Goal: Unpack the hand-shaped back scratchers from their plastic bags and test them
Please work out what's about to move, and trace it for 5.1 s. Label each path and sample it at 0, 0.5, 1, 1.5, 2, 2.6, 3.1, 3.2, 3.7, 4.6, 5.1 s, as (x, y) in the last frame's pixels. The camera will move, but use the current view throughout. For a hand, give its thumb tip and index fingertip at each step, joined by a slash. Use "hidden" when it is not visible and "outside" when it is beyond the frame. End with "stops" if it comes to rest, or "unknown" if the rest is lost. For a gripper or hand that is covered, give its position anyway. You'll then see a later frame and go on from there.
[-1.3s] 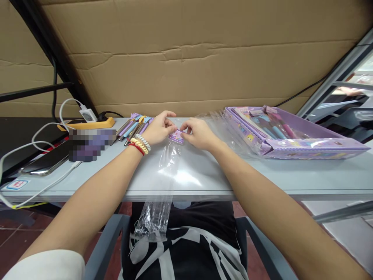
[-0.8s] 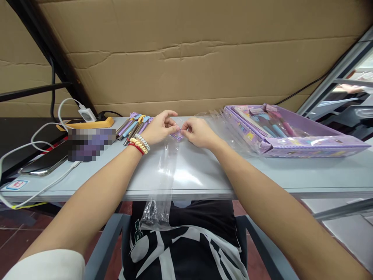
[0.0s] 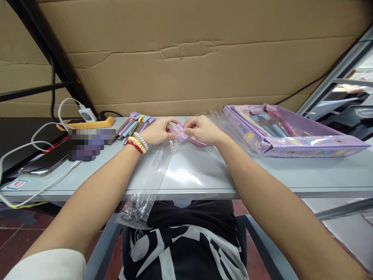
empty clear plastic bag: (149, 179) (151, 174) (149, 175) (168, 181) (174, 126) (239, 133) (235, 134) (235, 134) (235, 134) hidden hidden
small pink header card: (179, 131) (198, 124) (199, 139) stops
clear plastic bag with pink header: hidden hidden hidden hidden hidden hidden hidden hidden hidden (244, 62) (174, 108)
yellow hand-shaped telescopic back scratcher: hidden hidden hidden hidden hidden hidden hidden hidden hidden (246, 64) (176, 112)
yellow handle sleeve: hidden hidden hidden hidden hidden hidden hidden hidden hidden (252, 86) (184, 132)
left hand: (179, 138)/(180, 127) (173, 138)/(174, 129) (179, 137)/(180, 128) (175, 129)/(171, 133) (152, 100)/(149, 107) (165, 117)/(161, 117) (167, 123)/(164, 122) (167, 123)/(164, 123) (170, 127)/(166, 129) (174, 122)/(169, 130) (176, 112)/(178, 124)
right hand: (185, 131)/(185, 135) (200, 127)/(202, 127) (185, 129)/(190, 133) (178, 129)/(181, 124) (179, 144)/(175, 113) (229, 125)/(234, 122) (229, 120)/(240, 126) (251, 112)/(260, 117) (257, 125)/(266, 129) (242, 90)/(250, 87) (171, 133)/(185, 126)

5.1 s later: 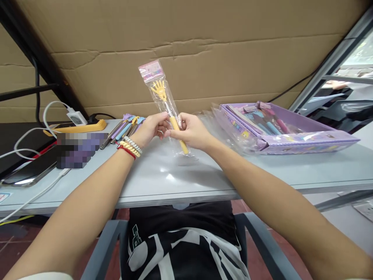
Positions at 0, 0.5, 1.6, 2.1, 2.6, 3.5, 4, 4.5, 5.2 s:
clear plastic bag with pink header: (168, 109) (157, 109) (139, 99) (138, 99) (139, 100) (138, 94) (136, 95) (131, 89) (138, 88)
yellow hand-shaped telescopic back scratcher: (170, 113) (160, 112) (145, 105) (144, 103) (145, 104) (144, 103) (142, 102) (140, 99) (148, 99)
yellow handle sleeve: (179, 134) (173, 130) (160, 120) (159, 115) (161, 116) (162, 116) (160, 114) (161, 114) (166, 118)
left hand: (169, 113)/(173, 126) (166, 113)/(162, 122) (167, 118)/(164, 124) (169, 112)/(166, 120) (173, 118)/(168, 120) (174, 120)/(167, 120) (175, 117)/(166, 118) (174, 118)/(167, 117) (175, 124)/(172, 125)
right hand: (165, 135)/(179, 128) (164, 136)/(170, 130) (178, 137)/(177, 137) (175, 129)/(176, 131) (174, 131)/(176, 127) (177, 125)/(180, 125) (178, 127)/(183, 126) (176, 121)/(177, 123) (177, 127)/(183, 134)

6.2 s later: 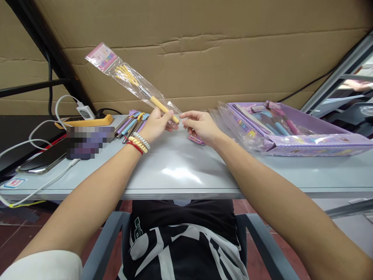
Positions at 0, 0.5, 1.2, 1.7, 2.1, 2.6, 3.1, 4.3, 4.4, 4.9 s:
clear plastic bag with pink header: (139, 86) (139, 87) (153, 102) (148, 108) (146, 108) (155, 104) (150, 112) (168, 155) stops
yellow hand-shaped telescopic back scratcher: (146, 93) (146, 93) (156, 103) (155, 110) (160, 113) (176, 102) (244, 68) (199, 112) (196, 114) (191, 118)
yellow handle sleeve: (165, 110) (164, 109) (170, 113) (171, 117) (175, 122) (192, 102) (261, 77) (182, 117) (180, 118) (176, 122)
left hand: (177, 109)/(171, 113) (180, 107)/(172, 112) (184, 110)/(180, 119) (143, 90)/(146, 99) (142, 89)/(144, 101) (118, 98)/(124, 98) (123, 102)/(125, 101) (178, 121)/(174, 129) (177, 120)/(174, 127) (187, 122)/(186, 131)
right hand: (182, 123)/(179, 120) (183, 123)/(176, 119) (178, 123)/(176, 120) (184, 125)/(185, 126) (183, 129)/(186, 131) (202, 99)/(202, 108) (272, 85)/(273, 83) (194, 97)/(193, 109) (190, 107)/(191, 113) (186, 118)/(183, 118)

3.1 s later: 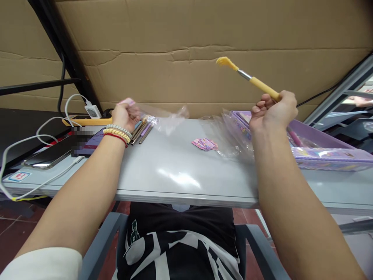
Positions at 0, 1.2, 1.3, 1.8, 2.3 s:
clear plastic bag with pink header: (156, 115) (171, 157) stops
yellow hand-shaped telescopic back scratcher: (251, 79) (205, 118) (201, 120) (196, 123) (195, 127)
yellow handle sleeve: (267, 89) (187, 122) (186, 123) (181, 127) (179, 129)
left hand: (131, 104)/(132, 103) (183, 126)/(178, 133) (182, 124)/(179, 131) (193, 127)/(191, 136) (198, 131)/(178, 139)
right hand: (278, 96)/(279, 95) (201, 104)/(199, 115) (196, 113)/(196, 119) (192, 123)/(188, 123) (191, 126)/(185, 127)

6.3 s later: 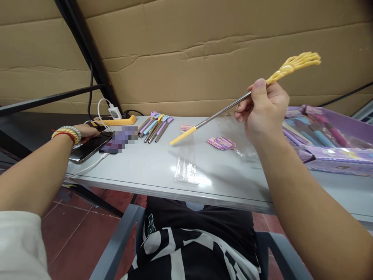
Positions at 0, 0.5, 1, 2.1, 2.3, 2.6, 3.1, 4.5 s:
yellow hand-shaped telescopic back scratcher: (242, 99) (242, 99) (241, 99) (229, 107) (247, 102) (267, 95) (266, 98) (270, 78)
yellow handle sleeve: (184, 136) (184, 136) (183, 136) (193, 127) hidden hidden hidden (209, 129)
right hand: (255, 76)/(251, 90) (256, 74)/(250, 91) (253, 76)/(250, 91) (239, 84)/(237, 103) (263, 79)/(253, 97) (244, 80)/(239, 111) (217, 99)/(234, 120) (220, 106)/(237, 117)

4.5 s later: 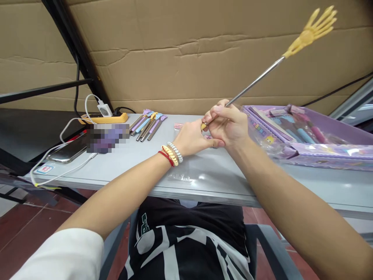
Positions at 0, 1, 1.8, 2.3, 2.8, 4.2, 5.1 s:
yellow hand-shaped telescopic back scratcher: (259, 78) (296, 91) (303, 75) (278, 72) (263, 90) (214, 118) (151, 118)
yellow handle sleeve: (202, 127) (203, 128) (147, 101) (146, 112) (144, 124) (144, 124) hidden
left hand: (226, 144)/(209, 133) (216, 137)/(197, 134) (152, 107)/(153, 108) (150, 116)/(146, 114) (209, 127)/(193, 134) (203, 126)/(201, 129) (155, 119)/(148, 118)
right hand: (212, 104)/(229, 116) (258, 88)/(269, 104) (261, 86)/(270, 103) (238, 86)/(248, 109) (246, 76)/(236, 106) (245, 85)/(212, 100) (221, 93)/(200, 111)

